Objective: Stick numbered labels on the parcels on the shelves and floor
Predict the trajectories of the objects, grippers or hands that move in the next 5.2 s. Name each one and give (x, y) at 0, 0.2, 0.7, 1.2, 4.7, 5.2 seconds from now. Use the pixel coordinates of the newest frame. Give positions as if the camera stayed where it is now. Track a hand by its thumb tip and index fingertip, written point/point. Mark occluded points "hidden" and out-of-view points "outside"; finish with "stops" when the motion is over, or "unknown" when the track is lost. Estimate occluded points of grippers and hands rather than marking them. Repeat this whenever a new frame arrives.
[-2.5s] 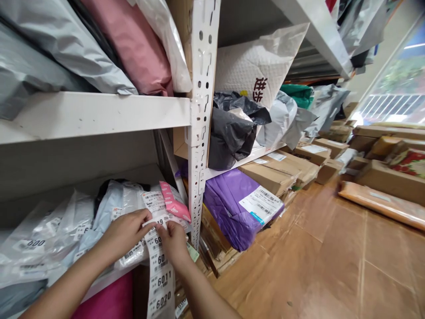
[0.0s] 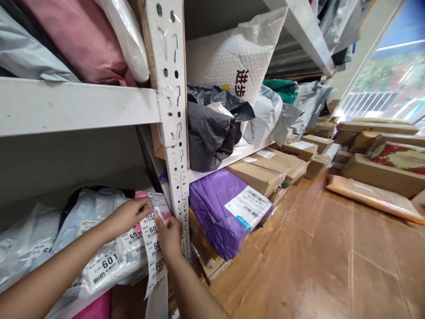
strip of numbered labels: (155, 257) (154, 254) (155, 254) (171, 297) hidden hidden
left hand: (154, 208)/(149, 213) (153, 206)/(148, 212) (152, 208)/(151, 206) (157, 218)/(158, 207) unknown
right hand: (157, 215)/(163, 229) (155, 220)/(156, 229) (152, 236)/(159, 240) (168, 278)/(180, 279) unknown

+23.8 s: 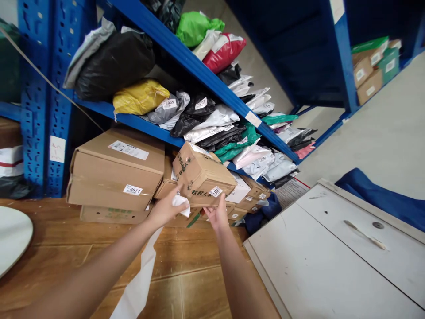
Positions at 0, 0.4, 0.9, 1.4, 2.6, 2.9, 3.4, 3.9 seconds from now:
strip of numbered labels: (145, 270) (143, 263) (129, 273) (137, 280) (208, 246) hidden hidden hidden
small cardboard box with dark green lettering: (203, 175) (195, 179) (199, 176) (207, 177) (198, 165) (198, 165) (198, 165) hidden
left hand: (186, 205)/(179, 186) (165, 186)/(161, 173) (171, 181)/(166, 166) (179, 190)/(179, 180) (202, 231)/(186, 216) unknown
right hand: (222, 192)/(219, 192) (190, 201)/(201, 208) (186, 201)/(195, 208) (179, 196)/(182, 200) (223, 242)/(203, 227) unknown

